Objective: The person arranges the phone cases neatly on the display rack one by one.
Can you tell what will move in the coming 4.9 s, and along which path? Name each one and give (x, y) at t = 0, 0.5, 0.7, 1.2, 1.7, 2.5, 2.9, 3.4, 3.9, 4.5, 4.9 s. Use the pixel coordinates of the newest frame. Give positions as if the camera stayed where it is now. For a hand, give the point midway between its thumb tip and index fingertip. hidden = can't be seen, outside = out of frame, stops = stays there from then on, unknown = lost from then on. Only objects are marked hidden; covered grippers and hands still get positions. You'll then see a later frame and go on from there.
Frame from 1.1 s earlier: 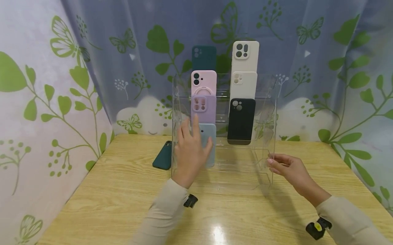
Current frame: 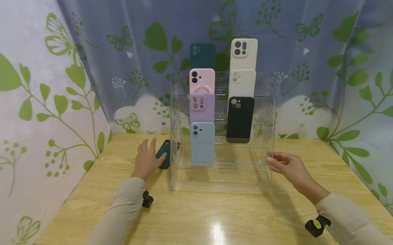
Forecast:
dark teal phone case: (163, 154) (164, 153) (163, 153) (158, 155) (150, 159) (150, 161) (151, 161) (151, 161) (147, 157) (140, 146) (136, 139)
left hand: (162, 144) (170, 152) (169, 153) (161, 156) (153, 160) (161, 154) (162, 152) (161, 151) (158, 146) (150, 136) (145, 127)

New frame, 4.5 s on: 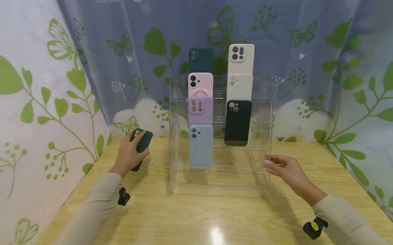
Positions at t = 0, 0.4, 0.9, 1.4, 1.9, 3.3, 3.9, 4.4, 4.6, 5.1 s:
dark teal phone case: (139, 149) (135, 142) (139, 132) (159, 125) (193, 124) (236, 145) (237, 147) stops
left hand: (149, 138) (144, 130) (149, 121) (168, 114) (198, 112) (239, 133) stops

